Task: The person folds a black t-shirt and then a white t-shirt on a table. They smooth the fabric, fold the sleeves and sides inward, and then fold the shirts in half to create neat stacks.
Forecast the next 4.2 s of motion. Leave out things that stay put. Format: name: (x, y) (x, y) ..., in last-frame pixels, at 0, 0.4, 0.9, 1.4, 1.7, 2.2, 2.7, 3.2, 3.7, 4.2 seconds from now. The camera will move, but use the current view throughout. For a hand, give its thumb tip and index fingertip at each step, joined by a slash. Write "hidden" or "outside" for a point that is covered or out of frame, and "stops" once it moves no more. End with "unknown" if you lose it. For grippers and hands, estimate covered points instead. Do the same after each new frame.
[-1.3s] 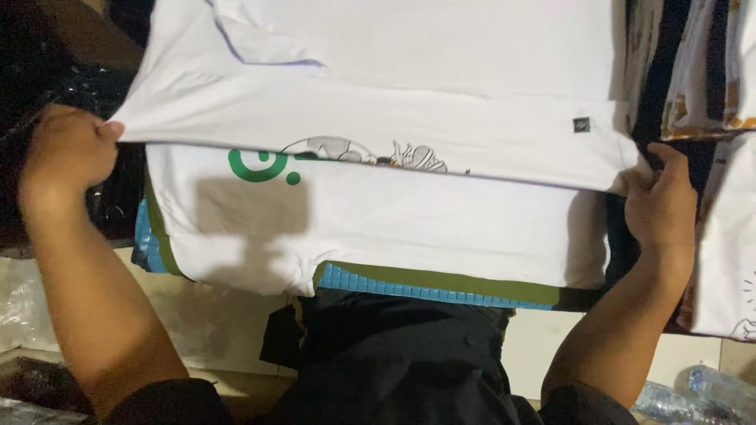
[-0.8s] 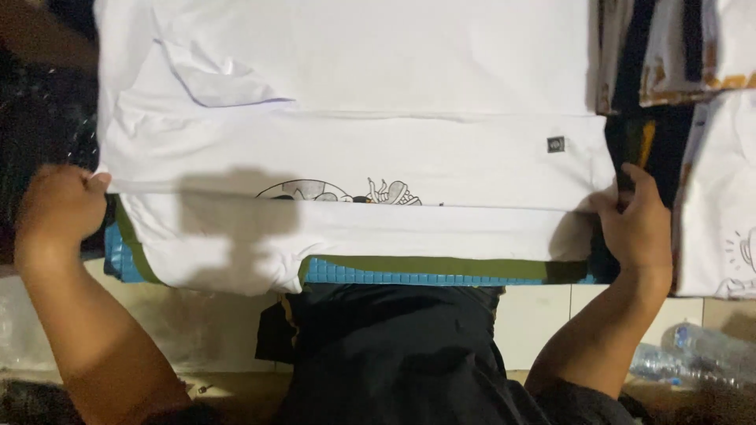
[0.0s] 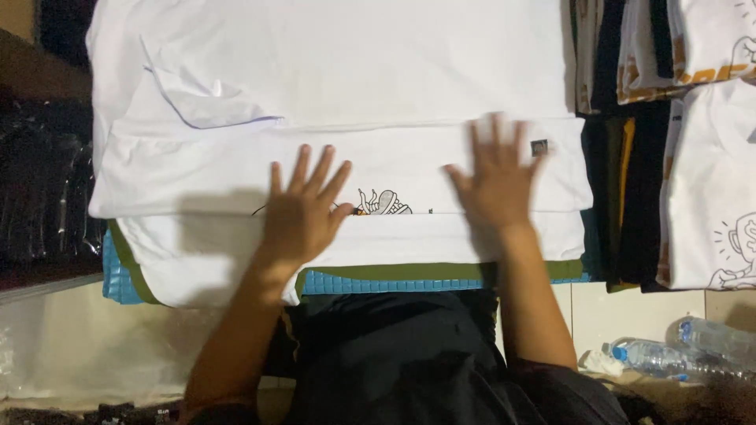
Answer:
white printed t-shirt: (340, 106) (340, 106) (360, 104) (369, 98) (358, 96) (353, 111) (345, 98) (349, 94) (356, 92) (355, 114)
left hand: (350, 206)/(349, 163) (191, 183)/(163, 146) (152, 93)/(150, 69) (172, 42)/(179, 32) (125, 38)/(123, 40) (114, 172)/(147, 188) (258, 126)/(222, 90) outside outside (278, 89)/(282, 102)
right hand: (448, 167)/(470, 122) (493, 143)/(546, 96) (244, 82)/(211, 62) (271, 56)/(280, 53) (250, 58)/(252, 51) (270, 182)/(264, 180) (352, 131)/(345, 77) outside outside (581, 106)/(572, 98)

